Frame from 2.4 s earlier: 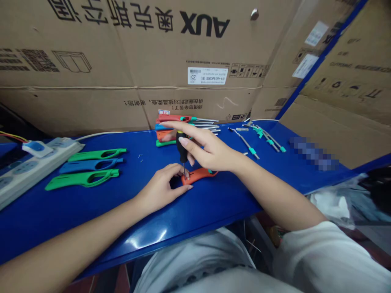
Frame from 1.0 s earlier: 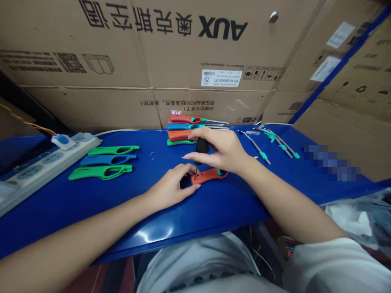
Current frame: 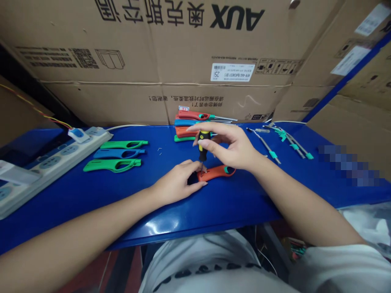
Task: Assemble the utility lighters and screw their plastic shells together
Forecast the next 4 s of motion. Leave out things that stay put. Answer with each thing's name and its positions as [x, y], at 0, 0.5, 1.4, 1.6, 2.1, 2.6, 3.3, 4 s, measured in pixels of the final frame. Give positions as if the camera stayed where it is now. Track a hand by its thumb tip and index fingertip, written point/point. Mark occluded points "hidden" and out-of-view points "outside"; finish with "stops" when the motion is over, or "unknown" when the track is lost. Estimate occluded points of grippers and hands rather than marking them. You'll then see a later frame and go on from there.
black and yellow screwdriver: [203, 148] [209, 148] [205, 145] [211, 149] [208, 154] [205, 147] stops
right hand: [201, 143]/[190, 130] [198, 151]/[194, 137] [208, 133]/[189, 127] [197, 151]/[194, 136] [203, 146]/[193, 134] [209, 136]/[188, 127] [200, 151]/[191, 141] [202, 143]/[187, 133]

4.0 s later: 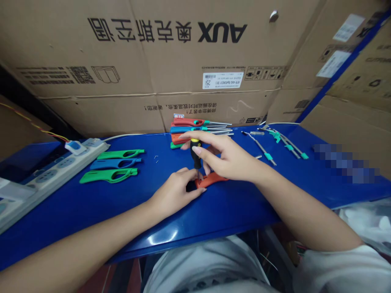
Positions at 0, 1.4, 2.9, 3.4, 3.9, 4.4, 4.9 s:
black and yellow screwdriver: [196, 156] [251, 135] [247, 137] [247, 138] [248, 139] stops
orange utility lighter: [213, 179] [203, 162] [194, 127] [194, 147] [203, 165] [201, 152] [199, 153]
left hand: [204, 188]/[203, 184] [186, 163]/[193, 161] [188, 129]/[186, 125] [189, 129]/[187, 124] [207, 172]/[214, 158] [199, 158]/[208, 152] [194, 159]/[207, 151]
right hand: [194, 150]/[179, 141] [251, 142]/[249, 136] [243, 144]/[246, 140] [242, 143]/[244, 136] [227, 154]/[221, 144] [221, 148]/[218, 148] [219, 152]/[216, 147]

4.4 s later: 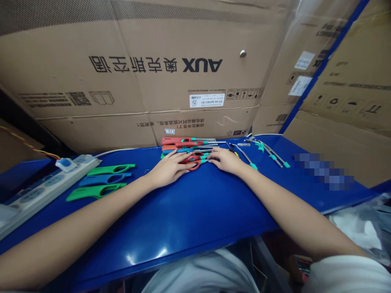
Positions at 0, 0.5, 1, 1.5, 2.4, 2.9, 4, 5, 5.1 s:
orange utility lighter: [191, 164] [189, 165] [187, 168] stops
green lighter shell half: [111, 169] [111, 169] [111, 169] [113, 170] [183, 197] [184, 181] [195, 194] stops
green lighter shell half: [111, 171] [111, 171] [111, 171] [113, 172] [182, 198] [184, 182] [184, 179] stops
left hand: [188, 170]/[197, 164] [183, 172]/[195, 163] [159, 165]/[167, 151] [103, 169]/[111, 162] [179, 199]/[186, 195] [185, 185]/[189, 177] [185, 185]/[187, 174] [175, 171]/[181, 169] [175, 171]/[181, 169]
right hand: [210, 160]/[207, 160] [208, 164]/[205, 159] [208, 163]/[202, 155] [207, 163]/[201, 157] [194, 182]/[191, 175] [198, 186]/[199, 184] [201, 187]/[211, 186] [198, 159]/[199, 154] [196, 159]/[196, 156]

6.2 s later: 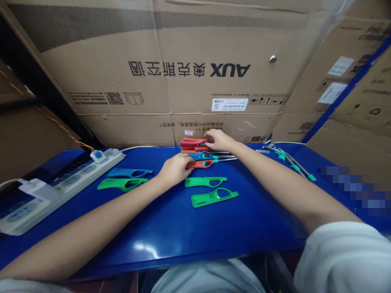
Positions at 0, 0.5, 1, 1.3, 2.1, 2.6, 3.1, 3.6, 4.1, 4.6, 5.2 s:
green lighter shell half: [214, 197] [214, 197] [213, 197] [213, 197] [206, 191] [201, 187] stops
metal nozzle tube with teal collar: [271, 171] [271, 171] [271, 171] [276, 173] [252, 162] [245, 162] [240, 169] [232, 186] stops
left hand: [191, 168]/[194, 165] [195, 172]/[193, 171] [207, 205]/[199, 194] [204, 203]/[202, 196] [200, 195]/[199, 190] [195, 192]/[195, 186] [203, 186]/[201, 164] [200, 182]/[201, 181] [198, 186]/[201, 185] stops
right hand: [206, 145]/[205, 141] [248, 139]/[247, 130] [283, 156]/[285, 157] [266, 167]/[269, 167] [236, 162]/[238, 160] [235, 162]/[237, 160] [227, 170]/[229, 168] [227, 188]/[225, 189] [226, 188]/[226, 188] [225, 186]/[224, 189] [225, 186]/[229, 190]

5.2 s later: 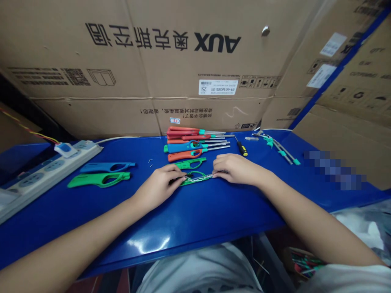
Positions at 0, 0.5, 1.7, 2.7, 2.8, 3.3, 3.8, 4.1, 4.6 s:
green lighter shell half: [190, 179] [190, 179] [191, 179] [195, 186] stops
metal nozzle tube with teal collar: [216, 175] [216, 175] [215, 175] [228, 177] [228, 176] [210, 184] [208, 186] [209, 185] [211, 185]
left hand: [187, 178]/[190, 177] [187, 177]/[190, 177] [184, 188]/[184, 180] [194, 191]/[198, 181] [194, 192]/[199, 182] [193, 193]/[195, 187] [191, 194]/[198, 183] [192, 194]/[201, 187] [188, 193]/[197, 191]
right hand: [214, 175]/[218, 179] [215, 175]/[216, 179] [215, 175]/[217, 178] [200, 181]/[203, 183] [200, 181]/[203, 183] [203, 181]/[205, 182] [206, 187]/[206, 187] [207, 186]/[208, 185] [211, 187]/[206, 186]

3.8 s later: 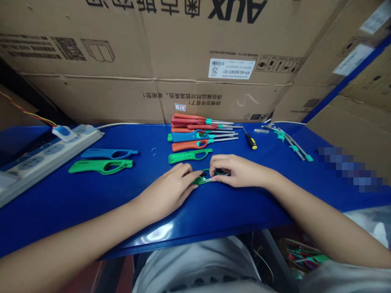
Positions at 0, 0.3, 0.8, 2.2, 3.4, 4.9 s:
left hand: [196, 186]/[203, 175] [197, 186]/[207, 179] [194, 185]/[203, 184] [189, 198]/[200, 193] stops
right hand: [212, 180]/[212, 179] [213, 179]/[214, 178] [217, 180]/[212, 179] [218, 187]/[214, 185] [218, 189]/[213, 186] [218, 194]/[212, 188]

